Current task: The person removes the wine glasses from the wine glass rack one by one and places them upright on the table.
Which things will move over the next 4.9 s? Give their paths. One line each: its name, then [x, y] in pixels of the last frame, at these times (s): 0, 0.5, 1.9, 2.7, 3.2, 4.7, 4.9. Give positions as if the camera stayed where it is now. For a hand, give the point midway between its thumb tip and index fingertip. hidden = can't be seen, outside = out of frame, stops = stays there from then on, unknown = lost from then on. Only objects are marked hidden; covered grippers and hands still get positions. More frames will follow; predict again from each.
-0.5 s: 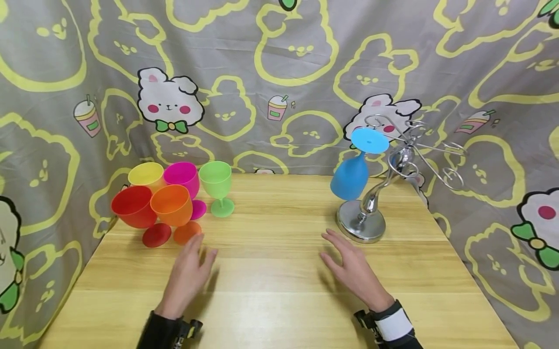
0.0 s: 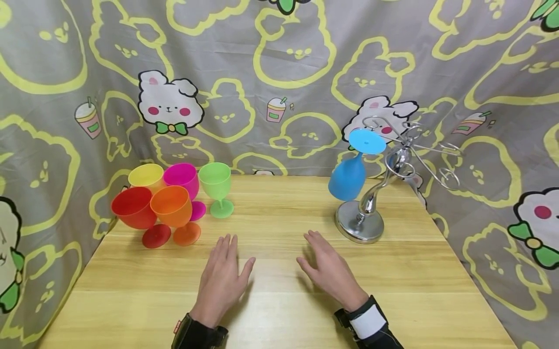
blue plastic wine glass: [351, 173] [351, 173] [351, 173] [344, 178] [338, 172] [332, 196] [316, 216]
right hand: [308, 247] [304, 249] [367, 144] [373, 141] [363, 138] [373, 151] [364, 172]

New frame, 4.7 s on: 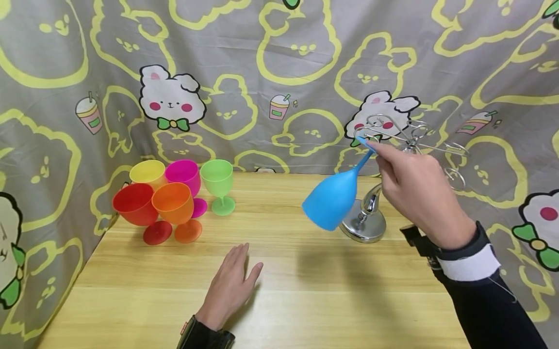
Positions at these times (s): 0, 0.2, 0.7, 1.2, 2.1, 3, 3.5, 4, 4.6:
blue plastic wine glass: [335, 195] [319, 215] [303, 244] [277, 246] [284, 238] [285, 239] [278, 235] [271, 235] [243, 241]
left hand: [259, 255] [260, 254] [264, 249] [272, 250] [287, 251] [285, 250] [278, 247] [268, 246] [249, 255]
right hand: [379, 150] [369, 171] [350, 216] [316, 240] [294, 252] [293, 253] [306, 244] [327, 244] [336, 249]

